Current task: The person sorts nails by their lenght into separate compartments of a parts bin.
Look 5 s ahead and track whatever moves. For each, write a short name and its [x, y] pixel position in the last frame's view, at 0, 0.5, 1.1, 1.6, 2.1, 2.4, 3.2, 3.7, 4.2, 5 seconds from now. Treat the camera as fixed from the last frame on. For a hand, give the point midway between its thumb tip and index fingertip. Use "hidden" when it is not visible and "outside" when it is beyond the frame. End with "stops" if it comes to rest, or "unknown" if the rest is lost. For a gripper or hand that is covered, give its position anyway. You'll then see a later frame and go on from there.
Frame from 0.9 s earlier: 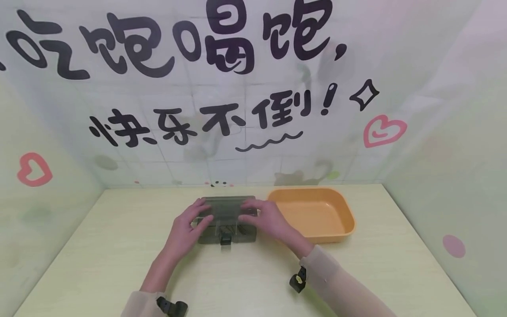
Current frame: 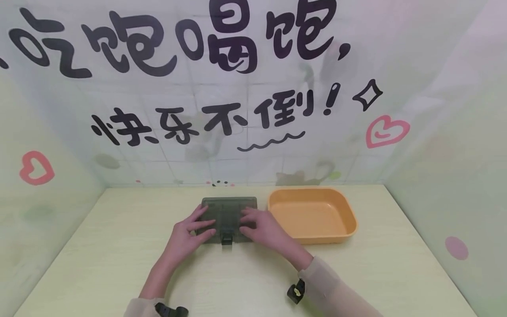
right hand: [233, 225] [231, 226] [231, 228] [226, 235] [222, 237] [222, 237] [222, 236] [221, 232] stops

